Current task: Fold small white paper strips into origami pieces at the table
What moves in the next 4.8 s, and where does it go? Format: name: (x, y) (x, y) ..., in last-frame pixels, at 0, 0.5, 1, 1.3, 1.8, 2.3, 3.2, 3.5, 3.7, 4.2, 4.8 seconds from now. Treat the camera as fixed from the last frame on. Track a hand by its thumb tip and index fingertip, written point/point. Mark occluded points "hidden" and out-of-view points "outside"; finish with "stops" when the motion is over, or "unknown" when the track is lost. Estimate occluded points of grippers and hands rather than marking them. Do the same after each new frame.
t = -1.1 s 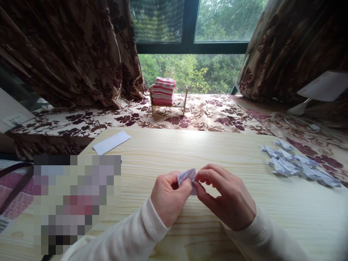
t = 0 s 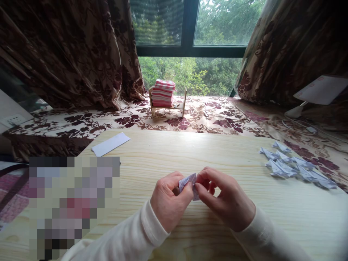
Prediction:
left hand: (193, 182)/(195, 196) (194, 179)/(196, 188) (193, 177)/(194, 189) (193, 180)/(194, 190) (194, 182)/(194, 189) (196, 185)/(195, 191) (191, 179)/(191, 185) (192, 180)/(193, 187) (192, 181)/(195, 190) (192, 188)/(195, 194) (188, 187)/(190, 195)
right hand: (198, 185)/(197, 191) (200, 183)/(196, 186) (199, 184)/(193, 188) (199, 183)/(197, 189) (199, 182)/(199, 186) (198, 182)/(201, 191) (201, 182)/(198, 184) (199, 187)/(199, 193) (200, 184)/(200, 191) (199, 187)/(197, 191) (200, 188)/(193, 193)

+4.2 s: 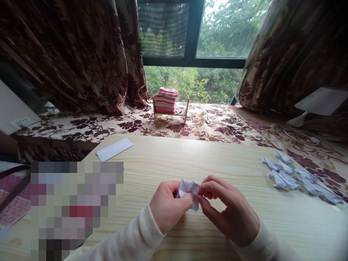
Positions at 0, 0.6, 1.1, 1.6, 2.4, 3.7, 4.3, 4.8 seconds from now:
small folded white origami paper: (189, 193) (188, 192) (187, 191) (185, 186) (188, 190) (194, 204) (196, 199) (192, 194)
left hand: (195, 198)/(198, 204) (190, 196)/(193, 204) (191, 193)/(196, 200) (190, 186)/(192, 194) (195, 187)/(196, 193) (206, 196)/(200, 213) (202, 192)/(204, 205) (199, 191)/(198, 198)
right hand: (202, 196)/(200, 200) (203, 198)/(196, 203) (204, 197)/(193, 199) (206, 187)/(200, 186) (198, 188)/(199, 198) (197, 191)/(196, 200) (202, 182)/(201, 198) (199, 186)/(199, 197)

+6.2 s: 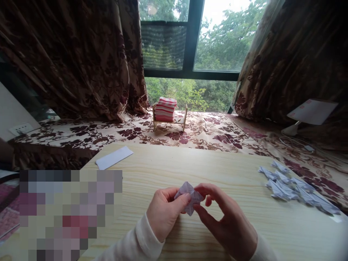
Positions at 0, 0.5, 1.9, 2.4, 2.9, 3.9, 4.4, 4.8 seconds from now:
left hand: (194, 194)/(196, 200) (193, 197)/(196, 204) (194, 204)/(198, 211) (197, 204)/(197, 214) (195, 199)/(195, 209) (194, 198)/(194, 205) (192, 195)/(191, 210) (191, 204)/(195, 213)
right hand: (199, 203)/(196, 191) (201, 201)/(193, 196) (201, 201)/(195, 205) (200, 201)/(196, 206) (198, 200)/(197, 204) (207, 194)/(200, 190) (201, 200)/(200, 207) (202, 202)/(199, 206)

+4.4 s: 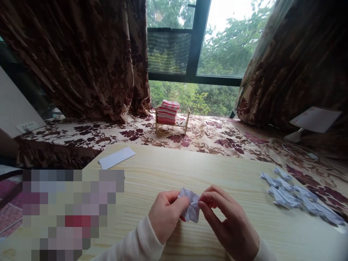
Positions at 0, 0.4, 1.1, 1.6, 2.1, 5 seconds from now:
left hand: (194, 197)/(192, 212) (192, 206)/(196, 215) (191, 206)/(192, 217) (195, 202)/(197, 210) (192, 199)/(195, 208) unknown
right hand: (203, 203)/(202, 210) (203, 205)/(200, 208) (202, 209)/(196, 212) (204, 207)/(197, 205) (198, 201)/(199, 210) (198, 198)/(199, 210)

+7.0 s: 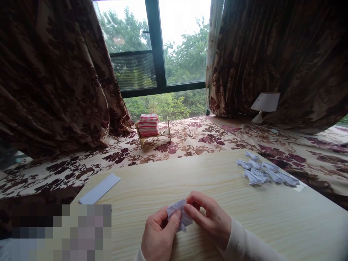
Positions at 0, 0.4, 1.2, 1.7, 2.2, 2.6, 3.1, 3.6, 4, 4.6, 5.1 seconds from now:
small folded white origami paper: (179, 215) (185, 223) (178, 214) (180, 206) (184, 206) (179, 215) (178, 209) (182, 215) (185, 208) (181, 206) (181, 207)
left hand: (183, 211)/(188, 211) (188, 215)/(188, 231) (183, 210)/(187, 210) (180, 209)/(184, 210) (177, 207)/(178, 223) (182, 208)/(183, 212) (181, 210)/(183, 210) (186, 215)/(189, 219) (178, 208)/(182, 207) (183, 213)/(182, 222) (182, 209)/(181, 208)
right hand: (185, 206)/(188, 214) (185, 212)/(187, 218) (185, 204)/(187, 214) (182, 208)/(186, 215) (184, 212)/(186, 219) (182, 215)/(184, 218) (192, 201)/(184, 189) (185, 208)/(186, 210) (187, 198)/(188, 202) (184, 206)/(186, 216) (182, 213)/(185, 222)

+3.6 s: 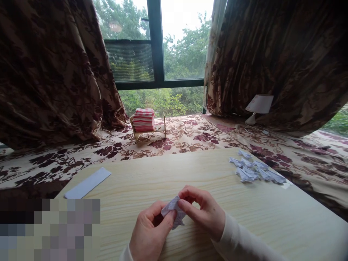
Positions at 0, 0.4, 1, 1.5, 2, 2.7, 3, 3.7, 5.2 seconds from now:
small folded white origami paper: (175, 211) (178, 204) (174, 202) (174, 203) (175, 209) (174, 201) (171, 201) (176, 211) (174, 211)
left hand: (178, 211)/(181, 215) (171, 203)/(174, 202) (175, 209)/(174, 218) (174, 205)/(174, 204) (177, 211)/(181, 213) (174, 210)/(177, 206) (167, 210)/(168, 196) (171, 217)/(174, 227) (172, 224)/(176, 232)
right hand: (178, 204)/(179, 206) (180, 194)/(181, 198) (177, 202)/(178, 212) (174, 209)/(177, 218) (177, 199)/(178, 207) (183, 198)/(180, 200) (183, 200)/(179, 203) (185, 223)/(184, 227) (180, 218)/(184, 228)

